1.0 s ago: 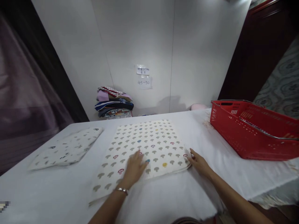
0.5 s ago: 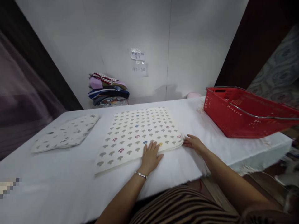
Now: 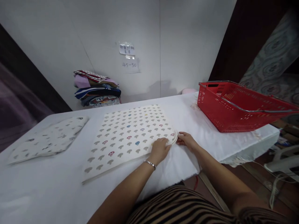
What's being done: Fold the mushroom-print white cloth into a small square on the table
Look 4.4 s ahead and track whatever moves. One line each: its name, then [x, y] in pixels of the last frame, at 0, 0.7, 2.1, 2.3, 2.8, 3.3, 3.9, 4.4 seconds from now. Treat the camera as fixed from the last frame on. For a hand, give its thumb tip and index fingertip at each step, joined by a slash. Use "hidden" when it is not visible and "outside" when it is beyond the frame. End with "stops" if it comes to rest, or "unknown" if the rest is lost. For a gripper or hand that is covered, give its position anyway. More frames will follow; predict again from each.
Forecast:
left hand: [169, 145]/[169, 141] [174, 138]/[175, 139] unknown

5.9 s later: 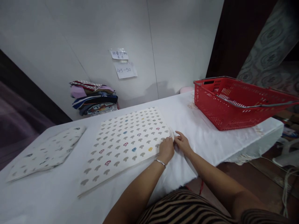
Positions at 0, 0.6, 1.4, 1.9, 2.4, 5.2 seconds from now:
mushroom-print white cloth: [128, 137] [128, 138] [127, 139] [127, 138] [127, 139] [133, 144]
left hand: [170, 145]/[174, 141] [170, 146]/[174, 139] [171, 148]/[175, 140] [172, 149]/[175, 144] [173, 151]/[177, 145] unknown
right hand: [175, 140]/[175, 132] [170, 133]/[170, 126] [166, 126]/[167, 120] [162, 123]/[165, 117] [162, 121]/[165, 115] [157, 108]/[157, 104]

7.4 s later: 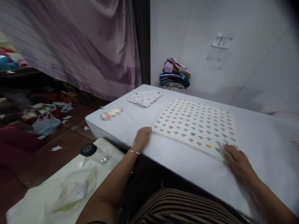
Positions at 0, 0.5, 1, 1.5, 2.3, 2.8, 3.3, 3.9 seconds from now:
left hand: [150, 132]/[152, 130] [151, 132]/[152, 133] [149, 133]/[151, 130] [151, 133]/[155, 131] [154, 132]/[159, 133] [174, 138]/[175, 139] [176, 135]/[177, 139] [178, 137]/[179, 141]
right hand: [225, 154]/[219, 146] [206, 154]/[202, 146] [206, 154]/[204, 144] [206, 152]/[201, 145] [231, 164]/[223, 156] [199, 150]/[194, 146] [194, 144]/[190, 142] [193, 143]/[189, 142]

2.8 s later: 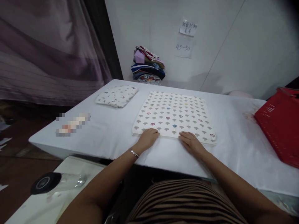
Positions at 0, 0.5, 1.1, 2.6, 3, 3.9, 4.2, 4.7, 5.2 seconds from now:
left hand: [158, 136]/[159, 136] [159, 133]/[161, 136] [161, 134]/[163, 138] [154, 137]/[162, 137] [138, 135]/[147, 134] [138, 132]/[144, 132] [138, 132]/[144, 131] [155, 133]/[162, 133] [154, 135]/[161, 136]
right hand: [182, 141]/[178, 138] [177, 136]/[173, 136] [177, 136]/[173, 136] [183, 139]/[173, 138] [207, 145]/[201, 139] [206, 143]/[197, 137] [206, 142]/[198, 137] [188, 138]/[182, 135] unknown

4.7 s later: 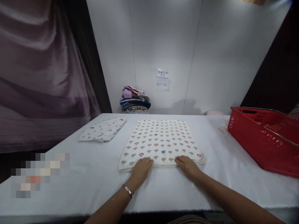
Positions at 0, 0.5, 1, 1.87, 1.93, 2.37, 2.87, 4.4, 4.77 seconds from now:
left hand: [145, 165]/[153, 163] [145, 167]/[152, 167] [124, 168]/[132, 164] [124, 172]/[133, 166] [127, 172]/[135, 167] [124, 172]/[132, 166] [118, 174]/[127, 168] [158, 167]/[161, 170] [157, 167]/[161, 170]

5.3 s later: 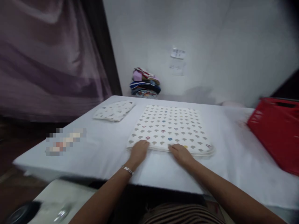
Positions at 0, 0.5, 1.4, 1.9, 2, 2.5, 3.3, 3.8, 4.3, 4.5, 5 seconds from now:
mushroom-print white cloth: [168, 127] [169, 126] [169, 140] [173, 127] [172, 127] [171, 128] [171, 126] [172, 127] [171, 126] [170, 126] [169, 127]
left hand: [145, 147]/[151, 147] [130, 146]/[136, 140] [120, 165]/[126, 164] [141, 115]/[140, 116] [143, 114]/[141, 115] [145, 112]/[145, 114] [155, 111]/[150, 113] [165, 112]/[163, 113] [160, 111]/[158, 115] [156, 112]/[155, 115] [155, 112]/[156, 111]
right hand: [172, 149]/[167, 149] [198, 153]/[191, 149] [222, 177]/[213, 175] [202, 122]/[200, 124] [200, 121]/[198, 122] [192, 117]/[190, 116] [192, 114]/[195, 118] [195, 114]/[196, 118] [196, 116]/[198, 119] [198, 117]/[200, 120] [197, 118]/[198, 116]

